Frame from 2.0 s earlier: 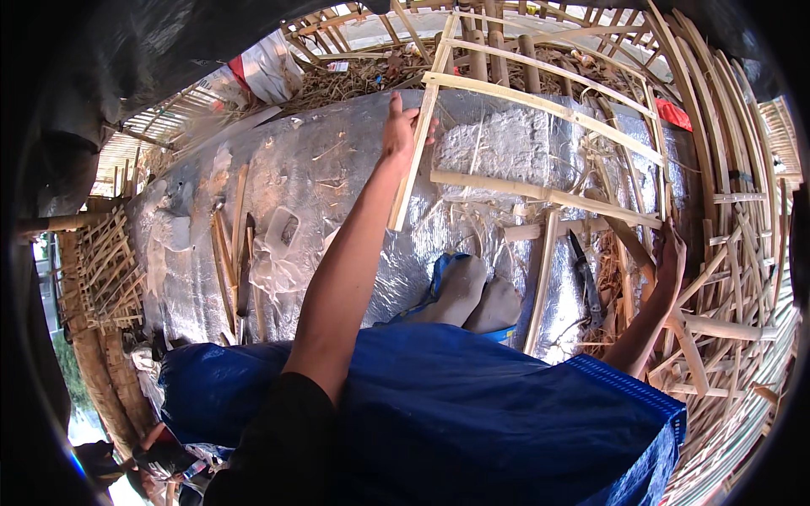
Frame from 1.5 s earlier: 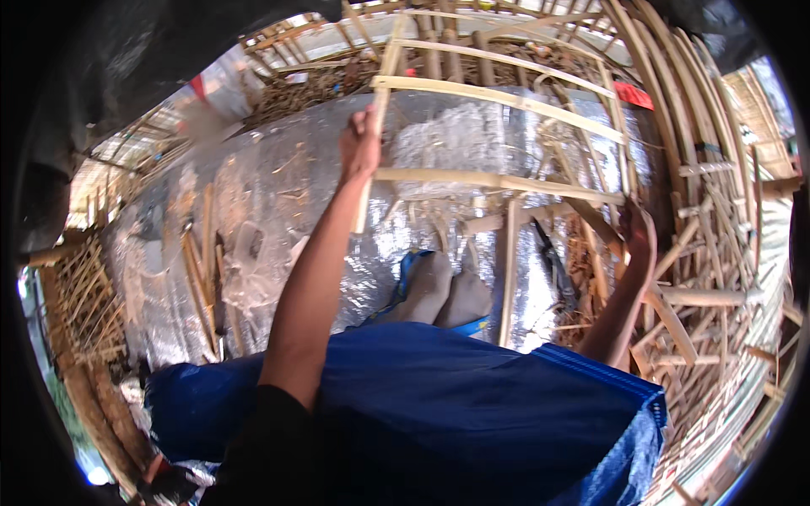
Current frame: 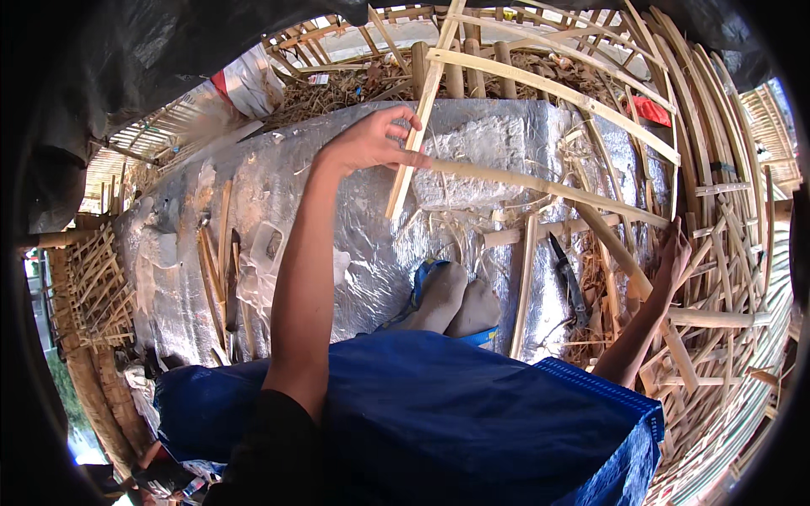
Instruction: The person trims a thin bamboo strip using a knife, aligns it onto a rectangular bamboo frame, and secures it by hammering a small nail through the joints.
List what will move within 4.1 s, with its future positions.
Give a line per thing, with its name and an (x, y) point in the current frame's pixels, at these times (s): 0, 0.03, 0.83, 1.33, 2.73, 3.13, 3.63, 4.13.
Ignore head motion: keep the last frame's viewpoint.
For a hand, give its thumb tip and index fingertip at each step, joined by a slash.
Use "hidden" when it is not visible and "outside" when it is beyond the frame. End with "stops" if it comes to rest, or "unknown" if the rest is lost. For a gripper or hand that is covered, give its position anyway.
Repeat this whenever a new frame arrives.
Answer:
rectangular bamboo frame: (563, 91) (564, 93) (570, 88) (570, 76) (566, 69) (562, 62) (575, 66) (565, 57)
greenish bamboo strip: (551, 187) (551, 188) (553, 173) (553, 160) (547, 161) (541, 155) (549, 157) (540, 139)
left hand: (429, 159)/(417, 136) (435, 157)/(419, 135) (452, 154)/(440, 134) (445, 136)/(431, 117) (411, 123)/(397, 101) (414, 119)/(402, 96) (419, 117)/(410, 93) (360, 96)/(355, 78)
right hand: (679, 216)/(664, 234) (678, 217)/(663, 235) (677, 218)/(660, 233) (680, 214)/(664, 228) (669, 216)/(660, 213) (670, 213)/(662, 211) (672, 222)/(662, 219) (650, 199)/(638, 202)

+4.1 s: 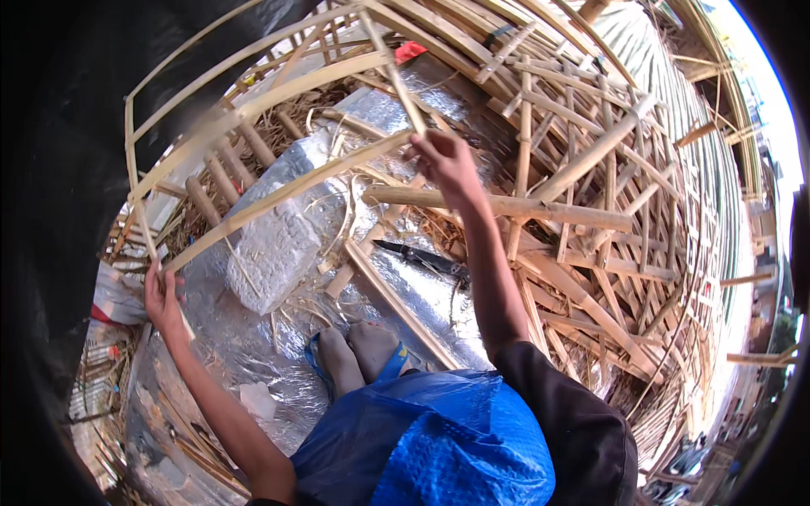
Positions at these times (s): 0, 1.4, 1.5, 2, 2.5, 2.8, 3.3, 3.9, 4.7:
rectangular bamboo frame: (253, 111) (295, 158) (297, 158) (297, 150) (294, 158) (286, 159) (274, 171) (273, 181) (261, 186)
greenish bamboo strip: (289, 190) (540, 351) (529, 348) (500, 326) (508, 317) (519, 331) (552, 350) (266, 282) (265, 302)
long pale bamboo slat: hidden (521, 347) (521, 347) (521, 347) (518, 355) (532, 359) (615, 297) (525, 199) hidden
left hand: (168, 273)/(157, 260) (180, 233)/(176, 235) (183, 226)/(179, 228) (206, 201)/(203, 206) (217, 197)/(214, 205) (195, 215)/(196, 223) (146, 265)/(156, 273) (162, 275)/(170, 284) (168, 263)/(176, 261)
right hand: (415, 139)/(411, 150) (590, 376)/(599, 368) (566, 386)/(576, 374) (564, 391)/(563, 391) (529, 377)/(542, 371) (556, 372)/(556, 370) (636, 346)/(639, 338) (568, 278)/(549, 288) (446, 227)/(448, 206)

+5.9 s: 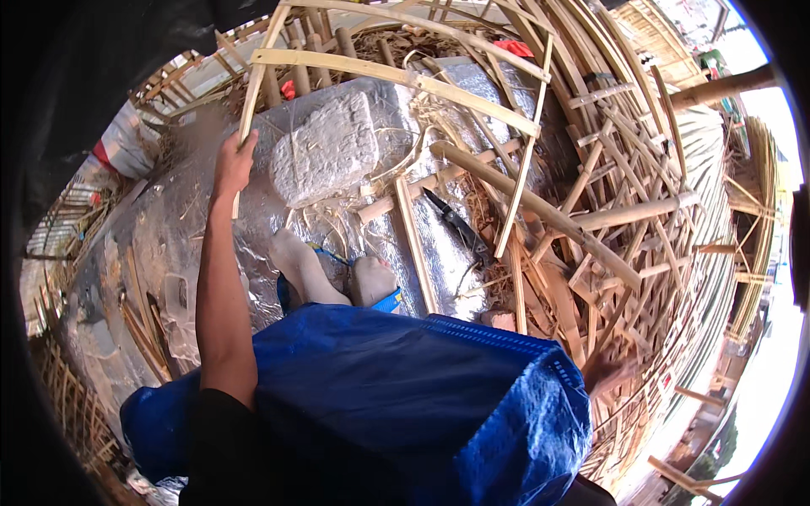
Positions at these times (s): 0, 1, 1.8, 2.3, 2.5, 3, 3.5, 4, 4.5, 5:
thin bamboo strip: (508, 98) (508, 98) (510, 84) (523, 99) (551, 121) (619, 240) (546, 213) (551, 214) (554, 319) (596, 268)
left hand: (255, 133)/(250, 149) (195, 100)/(200, 116) (136, 77)/(146, 76) (109, 89)/(119, 83) (106, 89)/(118, 77) (132, 71)/(143, 78) (148, 54)/(156, 71) (161, 52)/(170, 59) (151, 57)/(165, 50) (144, 56)/(159, 53)
right hand: (620, 335)/(633, 343) (389, 260)/(405, 245) (520, 142)/(523, 140) (536, 140)/(535, 155) (558, 156)/(552, 176) (483, 241)/(475, 262) (438, 258)/(424, 253) (441, 255)/(429, 249) (499, 266)/(494, 266) (483, 263)/(478, 266)

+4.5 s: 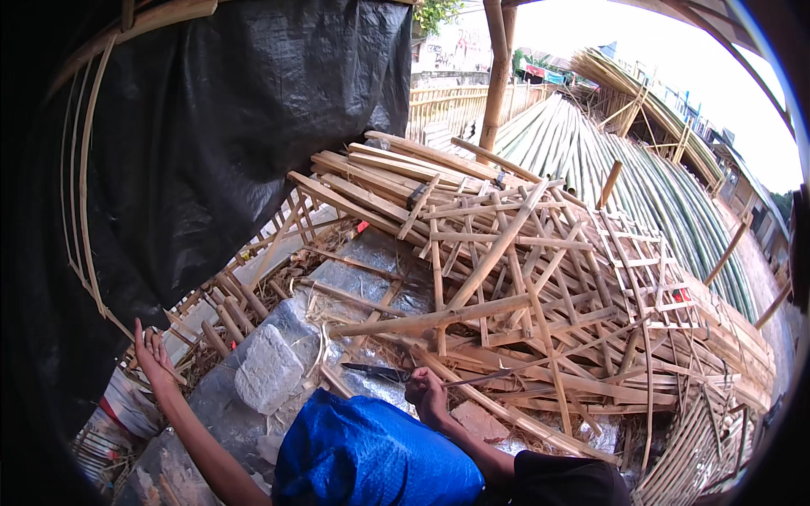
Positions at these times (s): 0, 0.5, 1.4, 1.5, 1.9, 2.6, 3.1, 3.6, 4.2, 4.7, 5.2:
rectangular bamboo frame: (86, 164) (92, 169) (225, 166) (239, 165) (209, 140) hidden hidden (89, 220) hidden hidden (71, 271)
greenish bamboo strip: (549, 350) (549, 350) (549, 350) (549, 350) (549, 350) (626, 352) (598, 420) (603, 368) (622, 372) (591, 370) (591, 370)
thin bamboo strip: (487, 376) (486, 318) (593, 343) (621, 336) (605, 375) stops
flat tan bamboo strip: hidden hidden hidden hidden hidden (555, 438) (555, 438) (555, 438) (555, 438) (547, 416) (538, 394)
left hand: (138, 324)/(145, 321) (135, 323)/(143, 322) (190, 308)/(190, 317) (191, 304)/(191, 314) (151, 294)/(152, 304) unknown
right hand: (418, 376)/(415, 378) (410, 382)/(408, 387) (578, 374)/(582, 377) (595, 378)/(625, 372) (555, 381)/(568, 377) (632, 372)/(647, 352) (595, 430)/(601, 431) (681, 397)/(683, 394) (653, 416)/(645, 420) (541, 399)/(539, 383) (557, 401)/(546, 385)

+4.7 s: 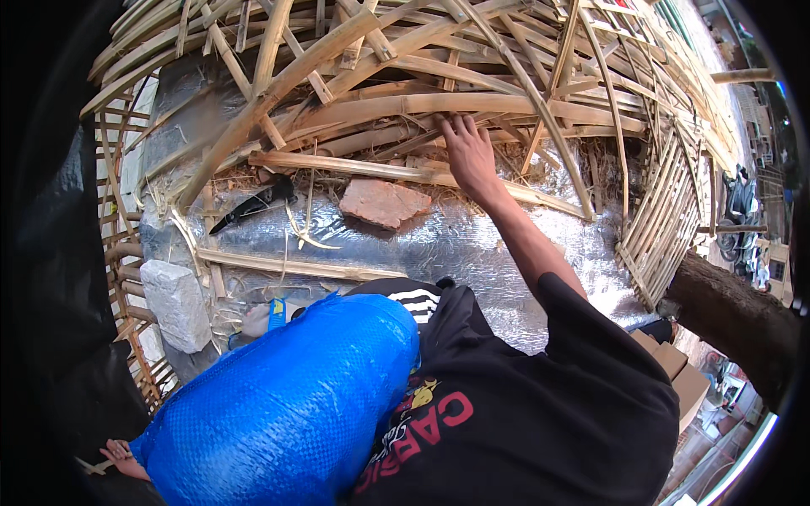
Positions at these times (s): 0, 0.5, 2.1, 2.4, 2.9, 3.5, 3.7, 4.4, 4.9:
rectangular bamboo frame: hidden hidden hidden hidden (44, 336) (126, 273) (128, 255) (121, 275) (105, 296)
flat tan bamboo strip: (476, 158) (451, 130) (282, 131) (109, 146) (85, 304) (159, 270) (166, 267) (169, 278) (165, 308)
right hand: (458, 137)/(446, 115) (482, 136)/(456, 118) (239, 143)/(241, 138) (123, 144)/(126, 131) (88, 259)/(82, 293) (160, 276)/(155, 292) (174, 294)/(159, 290) (165, 131)/(187, 128) (158, 174)/(156, 164)

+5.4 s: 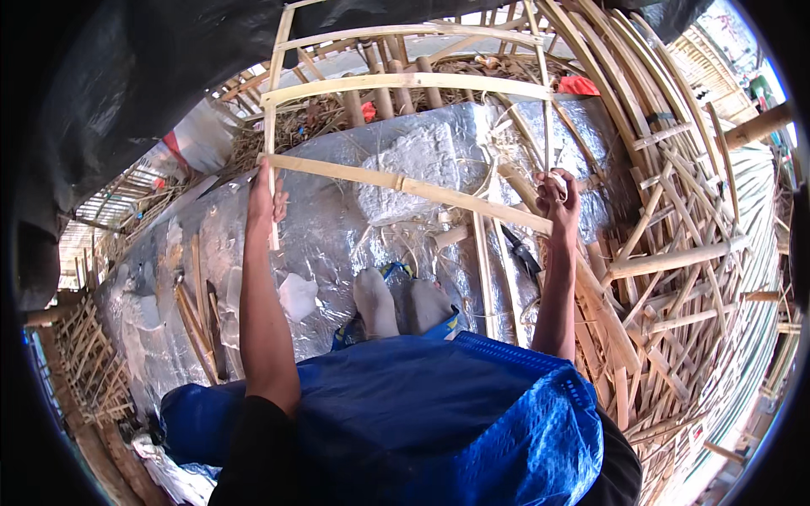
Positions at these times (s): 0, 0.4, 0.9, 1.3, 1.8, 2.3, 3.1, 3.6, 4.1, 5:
rectangular bamboo frame: (411, 81) (409, 87) (411, 97) (415, 106) (420, 120) (428, 121) (420, 117) (418, 117) (440, 76) (441, 26)
flat tan bamboo strip: (411, 186) (398, 190) (404, 193) (408, 203) (411, 211) (424, 193) (428, 198) (433, 196) (446, 170) (447, 143)
left hand: (263, 156)/(275, 182) (266, 157)/(285, 173) (276, 161)/(293, 180) (280, 168)/(291, 192) (287, 176)/(294, 198) (296, 180)/(299, 185) (296, 173)/(301, 176) (316, 186)/(306, 182) (304, 162)/(296, 155) (297, 136)/(281, 115)
right hand: (550, 180)/(553, 172) (558, 184)/(540, 182) (549, 188)/(540, 198) (551, 195)/(542, 197) (511, 253)/(523, 220) (536, 219)/(542, 207) (570, 207)/(557, 210) (558, 200)/(553, 212) (585, 180)/(570, 196) (610, 180)/(600, 175)

